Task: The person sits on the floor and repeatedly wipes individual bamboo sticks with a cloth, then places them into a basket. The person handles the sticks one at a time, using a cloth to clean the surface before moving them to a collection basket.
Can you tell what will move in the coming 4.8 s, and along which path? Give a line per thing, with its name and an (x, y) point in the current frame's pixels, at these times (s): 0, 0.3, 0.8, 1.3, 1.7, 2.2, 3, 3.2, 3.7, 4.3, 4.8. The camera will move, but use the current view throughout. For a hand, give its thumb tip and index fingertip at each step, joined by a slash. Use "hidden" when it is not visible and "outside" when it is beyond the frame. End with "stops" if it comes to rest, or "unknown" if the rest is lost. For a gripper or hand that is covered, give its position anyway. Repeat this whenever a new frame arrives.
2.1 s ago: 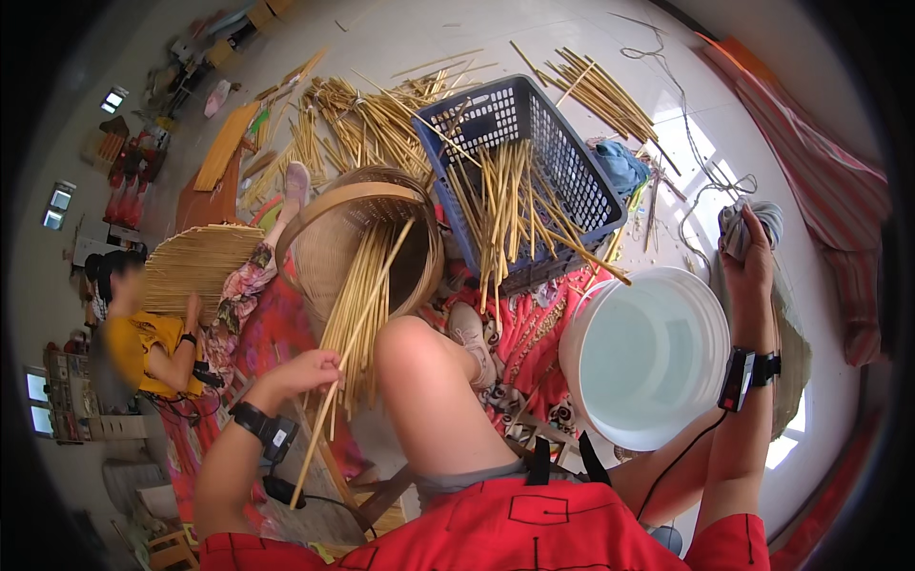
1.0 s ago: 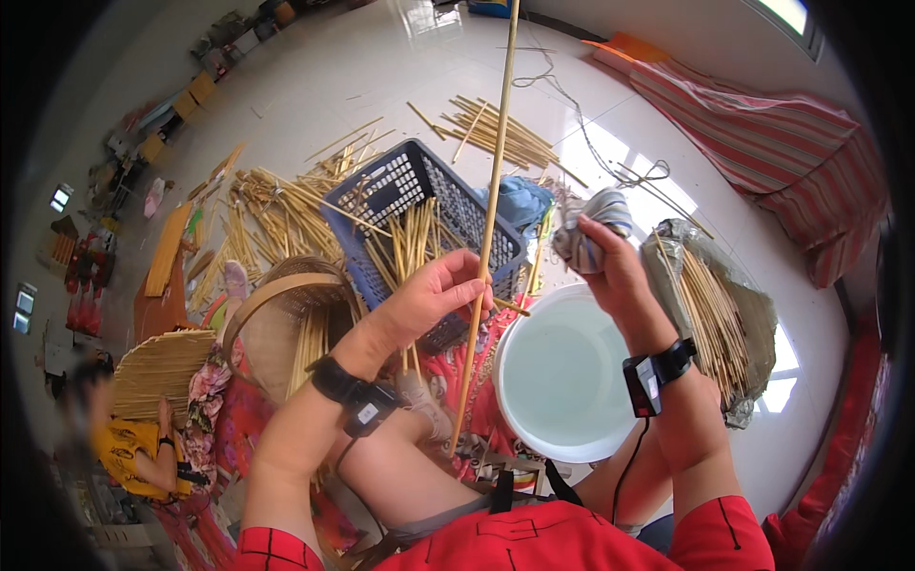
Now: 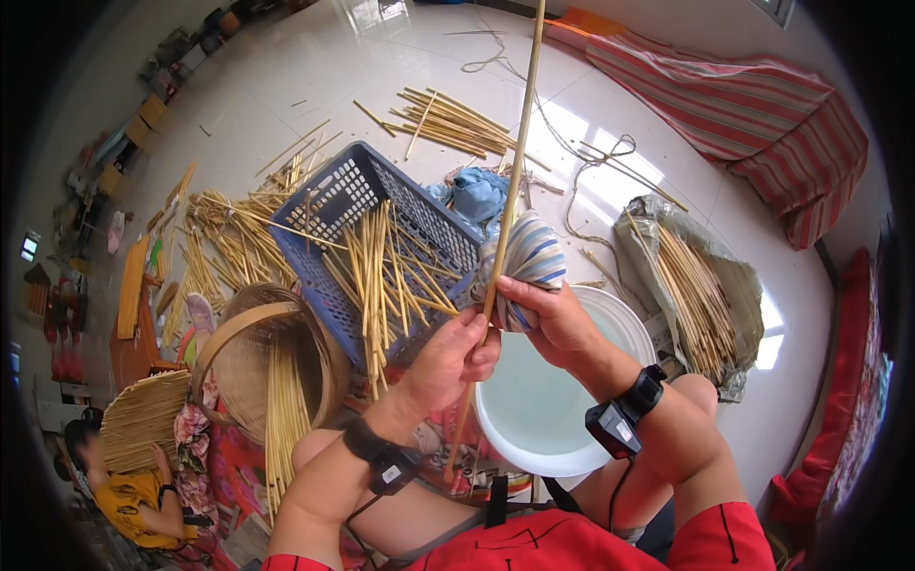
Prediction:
striped cloth: (523, 266) (521, 265) (516, 268) (657, 194) (628, 206) (602, 216) (563, 254) (576, 240) (619, 212) (673, 197) (575, 237)
long bamboo stick: (503, 243) (501, 239) (492, 236) (561, 272) (511, 276) (529, 265) (519, 276) (540, 263) (563, 254) (552, 258) (551, 255)
left hand: (481, 316)/(502, 324) (478, 315)/(496, 331) (482, 306)/(495, 321) (484, 334)/(483, 334) (455, 317)/(457, 301) (473, 312)/(469, 304) (459, 309)/(459, 300) (475, 312)/(480, 298) (472, 327)/(486, 322) (452, 314)/(457, 297) (470, 313)/(476, 295)
right hand: (504, 279)/(498, 271) (502, 282)/(497, 274) (491, 290)/(494, 274) (650, 174)/(645, 166) (620, 189)/(617, 180) (587, 206)/(587, 195) (537, 249)/(537, 238) (549, 238)/(550, 228) (599, 204)/(599, 195) (667, 173)/(662, 172) (554, 231)/(553, 222)

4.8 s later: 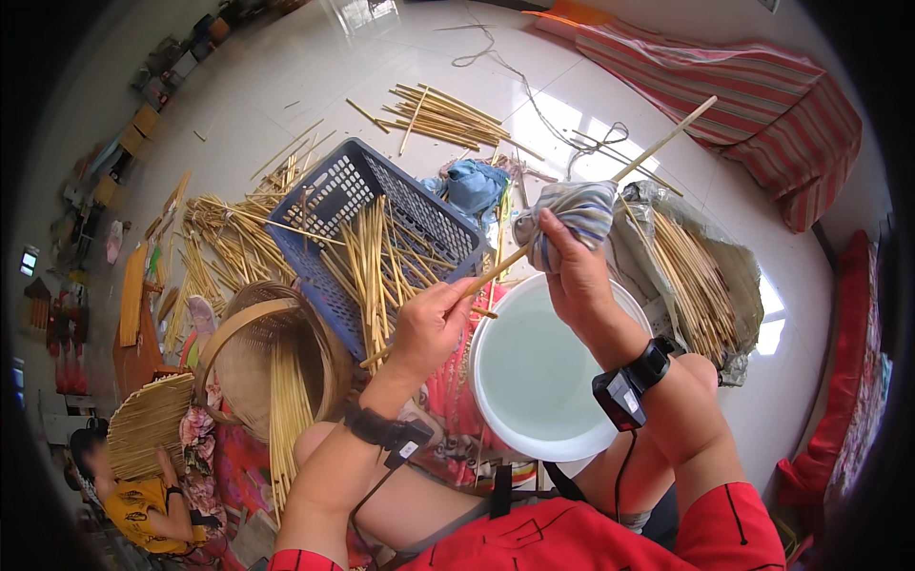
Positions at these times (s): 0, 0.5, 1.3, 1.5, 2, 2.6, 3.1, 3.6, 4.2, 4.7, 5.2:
striped cloth: (566, 220) (631, 174) (538, 230) (606, 183) (527, 235) (644, 173) (607, 199) (635, 188) (541, 251) (578, 206) (668, 178)
long bamboo stick: (543, 238) (580, 237) (532, 241) (570, 234) (521, 249) (555, 244) (507, 251) (495, 264) (494, 276) (493, 259) (477, 248)
left hand: (466, 299)/(471, 280) (481, 352)/(500, 366) (494, 330)/(503, 328) (495, 351)/(500, 348) (492, 321)/(517, 320) (467, 323)/(476, 305) (445, 297)/(444, 282) (448, 295)/(447, 282) (473, 296)/(471, 279) (456, 289)/(453, 283) (404, 287)/(395, 280)
right hand: (546, 214)/(544, 206) (623, 158)/(616, 156) (514, 237)/(516, 225) (592, 172)/(585, 171) (507, 245)/(501, 233) (636, 155)/(631, 152) (594, 183)/(592, 177) (626, 168)/(622, 166) (518, 245)/(517, 236) (558, 195)/(559, 188) (662, 151)/(659, 153)

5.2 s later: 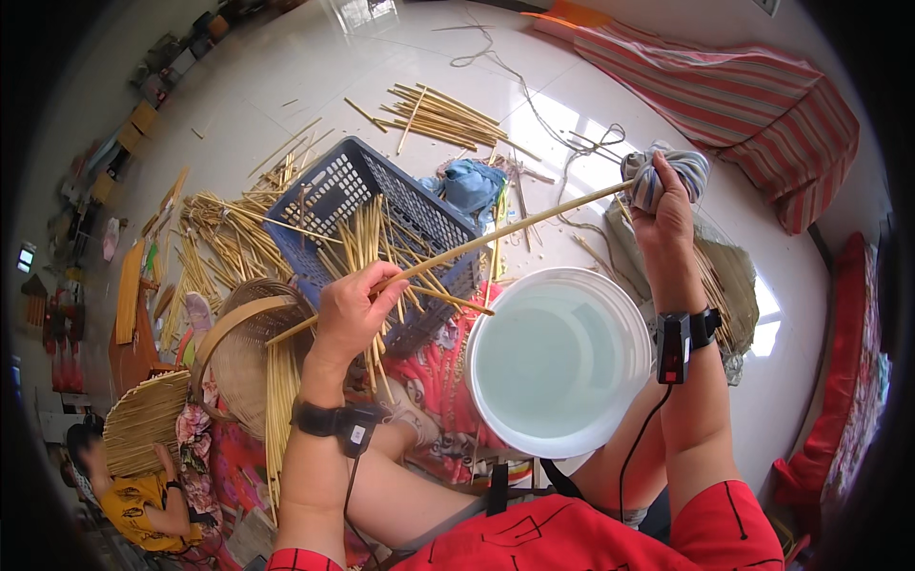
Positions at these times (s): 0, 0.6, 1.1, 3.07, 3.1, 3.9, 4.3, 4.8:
striped cloth: (665, 177) (565, 217) (595, 194) (558, 205) (553, 210) (570, 200) (551, 216) (549, 217)
long bamboo stick: (475, 244) (524, 244) (554, 241) (534, 279) (530, 277) (545, 236) (536, 239) (536, 233)
left hand: (402, 282)/(394, 275) (455, 293)/(456, 296) (492, 323)/(489, 326) (507, 351)/(518, 363) (506, 347)/(517, 359) (497, 297)/(522, 294) (492, 291)/(513, 300) (494, 291)/(509, 307)
right hand: (659, 150)/(656, 152) (539, 215)/(539, 200) (573, 184)/(573, 185) (547, 199)/(534, 199) (542, 203)/(530, 203) (558, 194)/(550, 184) (537, 215)/(531, 206) (530, 221)/(526, 208)

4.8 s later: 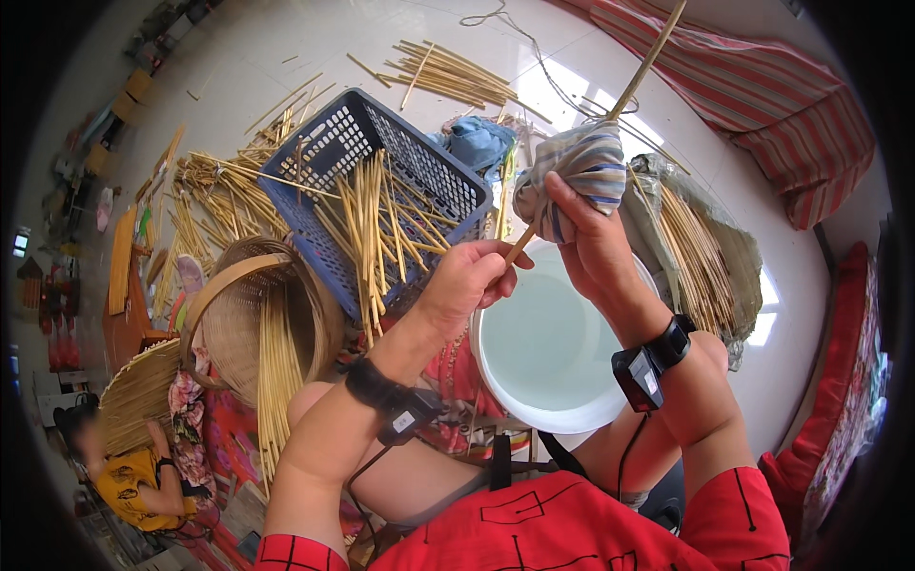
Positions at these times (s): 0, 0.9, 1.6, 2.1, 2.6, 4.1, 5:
striped cloth: (573, 177) (566, 176) (573, 170) (526, 212) (662, 150) (635, 174) (603, 199)
long bamboo stick: (559, 193) (559, 187) (565, 186) (532, 201) (566, 210) (359, 210) (338, 228)
left hand: (509, 253)/(524, 272) (508, 255)/(520, 276) (507, 258)/(531, 268) (502, 263)/(511, 260) (486, 269)/(485, 255) (373, 219)/(391, 225) (379, 234)/(390, 231)
right hand: (554, 179)/(548, 166) (549, 182)/(545, 169) (561, 171)/(551, 160) (495, 232)/(502, 214) (648, 132)/(646, 130) (614, 180)/(619, 147) (594, 206)/(593, 163)

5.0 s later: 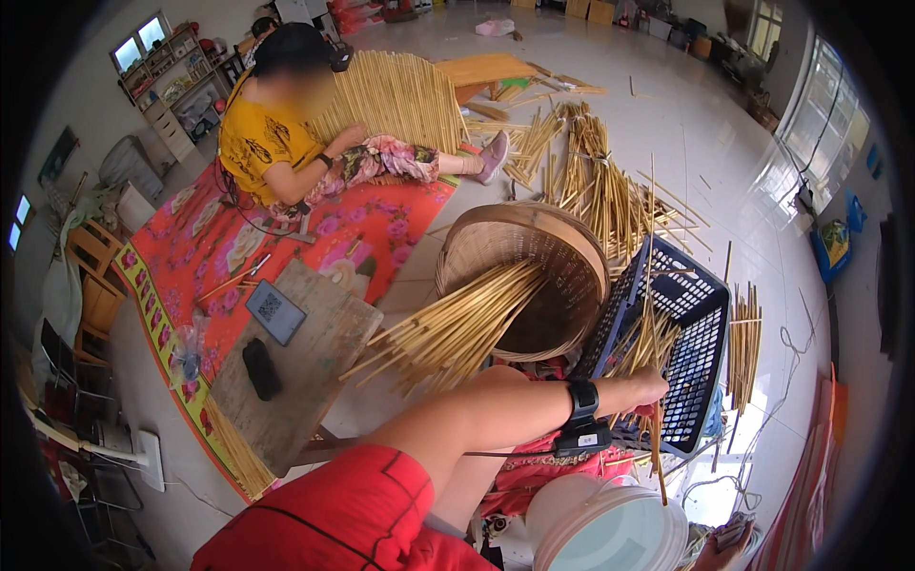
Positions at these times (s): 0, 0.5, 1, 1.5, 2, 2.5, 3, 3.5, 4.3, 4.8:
striped cloth: (729, 534) (730, 534) (731, 531) (730, 529) (733, 528) (731, 527) (730, 528) (731, 525) (726, 516) (722, 511)
slightly bent bamboo stick: hidden hidden hidden hidden hidden (454, 306) (466, 298) (555, 419) (758, 438) (733, 494)
left hand: (659, 389)/(660, 395) (652, 376)/(648, 374) (670, 323)/(671, 316) (471, 285)/(460, 287) (454, 315)/(437, 310) (443, 315)/(435, 316) (457, 301)/(450, 308) (541, 422)/(554, 448) (707, 486)/(706, 491) (675, 522)/(675, 524)
right hand: (725, 532)/(747, 518) (726, 530)/(744, 518) (739, 525)/(740, 519) (752, 520)/(749, 515) (751, 520)/(749, 515) (749, 519)/(746, 515) (747, 520)/(746, 515) (746, 514)/(744, 510) (734, 505)/(734, 498) (738, 510)/(731, 495)

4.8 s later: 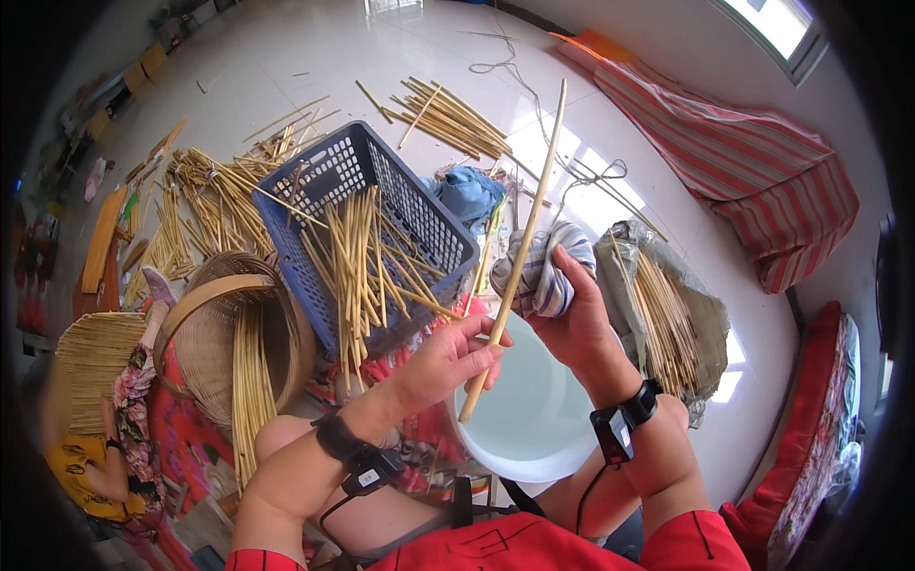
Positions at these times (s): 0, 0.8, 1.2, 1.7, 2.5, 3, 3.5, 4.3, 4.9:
striped cloth: (545, 268) (520, 280) (593, 232) (572, 241) (621, 216) (580, 232) (590, 229) (562, 246) (551, 252)
slightly bent bamboo stick: (525, 250) (532, 246) (557, 287) (539, 284) (558, 285) (533, 305) (537, 312) (522, 324) (511, 337)
left hand: (501, 350)/(510, 345) (502, 345)/(501, 345) (504, 372)/(511, 386) (492, 350)/(504, 332) (490, 362)/(499, 375) (497, 352)/(494, 376) (494, 362)/(495, 390) (500, 353)/(522, 344) (494, 354)/(521, 353)
right hand: (560, 247)/(531, 247) (499, 292)/(502, 279) (579, 222)/(573, 220) (549, 239)/(550, 235) (611, 203)/(608, 195) (566, 224)/(562, 215) (582, 217)/(572, 211) (550, 240)/(545, 236) (542, 242)/(534, 244)

